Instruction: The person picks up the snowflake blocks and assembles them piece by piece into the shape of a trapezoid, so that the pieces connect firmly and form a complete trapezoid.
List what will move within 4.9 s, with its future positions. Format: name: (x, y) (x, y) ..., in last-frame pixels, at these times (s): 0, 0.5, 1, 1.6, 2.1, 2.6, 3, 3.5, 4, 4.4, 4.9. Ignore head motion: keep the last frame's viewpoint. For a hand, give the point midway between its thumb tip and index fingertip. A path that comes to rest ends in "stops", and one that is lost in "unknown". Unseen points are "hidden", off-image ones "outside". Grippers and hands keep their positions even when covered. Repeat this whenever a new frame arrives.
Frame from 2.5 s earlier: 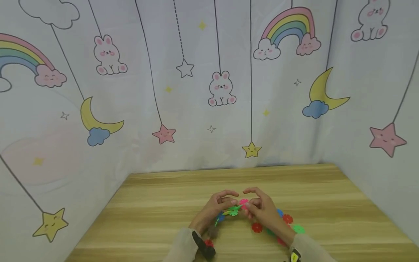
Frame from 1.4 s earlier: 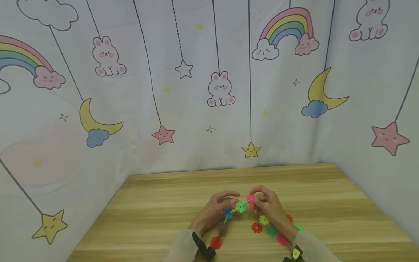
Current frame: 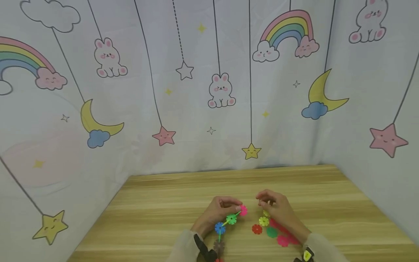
yellow snowflake block: (264, 221) (263, 221) (258, 211) (250, 208) (247, 206) (244, 206) stops
red snowflake block: (257, 229) (257, 229) (257, 229) (257, 229) (257, 229) (257, 229) (257, 229) (257, 229) (258, 226) (262, 211) (250, 204)
right hand: (252, 200) (257, 217) (252, 209) (246, 207) (243, 207) (239, 206) (238, 204) (246, 209) (248, 220) (251, 210) (244, 201)

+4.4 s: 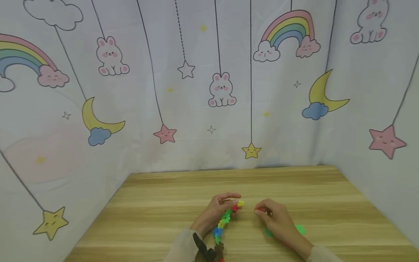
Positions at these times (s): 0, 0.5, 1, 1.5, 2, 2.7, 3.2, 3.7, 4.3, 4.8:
yellow snowflake block: (241, 204) (241, 204) (241, 205) (244, 204) (239, 209) (235, 210) stops
red snowflake block: (261, 210) (249, 203) (248, 202) (248, 200) (245, 206) (241, 209) stops
yellow snowflake block: (266, 211) (266, 211) (266, 211) (266, 211) (266, 211) (266, 211) (267, 210) (266, 199) (260, 196) (260, 195)
right hand: (250, 209) (243, 200) (241, 199) (241, 197) (239, 199) (263, 198) (259, 205) (260, 197) (256, 195) (256, 194)

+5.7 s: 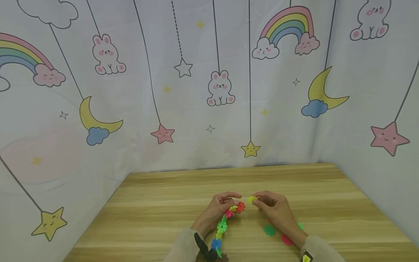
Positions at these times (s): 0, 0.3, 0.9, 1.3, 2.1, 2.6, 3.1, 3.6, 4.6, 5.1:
yellow snowflake block: (253, 200) (248, 203) (247, 206) stops
teal green snowflake block: (270, 231) (270, 231) (270, 231) (270, 231) (270, 231) (270, 231) (270, 231) (266, 226) (262, 208) (258, 200)
right hand: (249, 198) (246, 200) (244, 205) (244, 210) (242, 207) (250, 198) (254, 211) (254, 219) (251, 205) (251, 198)

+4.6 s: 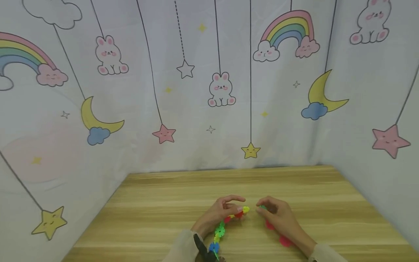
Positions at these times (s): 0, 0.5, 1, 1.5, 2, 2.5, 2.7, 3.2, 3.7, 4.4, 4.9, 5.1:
multicolored snowflake block chain: (220, 231) (220, 231) (220, 231) (220, 231) (221, 230) (221, 231) (220, 231) (231, 237) (244, 242) (242, 240) (244, 237) (244, 237)
yellow snowflake block: (232, 216) (232, 216) (232, 216) (232, 216) (231, 215) (231, 214) (230, 213) (237, 220) (243, 233) (241, 230) (241, 225) (241, 225)
red snowflake block: (239, 215) (239, 215) (239, 215) (239, 215) (239, 214) (238, 213) (238, 212) (243, 217) (244, 225) (240, 221) (239, 218) (239, 217)
teal green snowflake block: (262, 209) (258, 201) (256, 201) (253, 205) (251, 203) (248, 202) (247, 204) (250, 205) (244, 209) (240, 207) (238, 203) (237, 203)
blue snowflake block: (278, 213) (278, 213) (278, 213) (278, 213) (278, 213) (278, 213) (278, 213) (278, 213) (278, 213) (278, 213) (274, 208) (269, 201)
right hand: (252, 206) (251, 199) (248, 197) (246, 201) (243, 200) (241, 197) (241, 198) (246, 199) (245, 193) (264, 204) (264, 204) (262, 200)

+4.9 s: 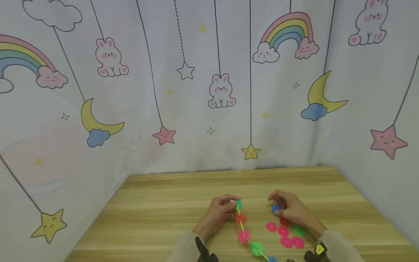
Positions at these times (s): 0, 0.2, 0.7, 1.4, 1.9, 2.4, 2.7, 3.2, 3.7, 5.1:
blue snowflake block: (276, 209) (271, 203) (259, 197) (246, 205) (244, 204) (244, 203) (245, 204) (244, 203) (243, 207) (242, 208)
right hand: (265, 205) (263, 201) (252, 197) (241, 205) (239, 205) (240, 204) (239, 205) (238, 204) (243, 201) (260, 215)

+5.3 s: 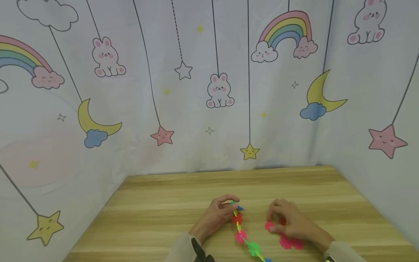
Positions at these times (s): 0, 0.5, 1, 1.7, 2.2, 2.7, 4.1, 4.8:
multicolored snowflake block chain: (242, 238) (242, 238) (239, 239) (240, 237) (240, 238) (242, 238) (251, 242) (252, 241)
yellow snowflake block: (236, 213) (235, 213) (235, 212) (235, 212) (235, 213) (236, 216) (228, 219) (229, 220)
teal green snowflake block: (233, 203) (234, 203) (234, 203) (233, 203) (232, 203) (233, 205) (225, 215) (225, 216)
pink snowflake block: (269, 226) (269, 223) (263, 211) (248, 208) (245, 211) (246, 213) (237, 214) (238, 214)
left hand: (235, 202) (235, 201) (235, 201) (235, 202) (235, 202) (235, 204) (235, 210) (234, 209)
right hand: (262, 223) (262, 221) (254, 208) (242, 205) (241, 209) (240, 211) (267, 200) (275, 214)

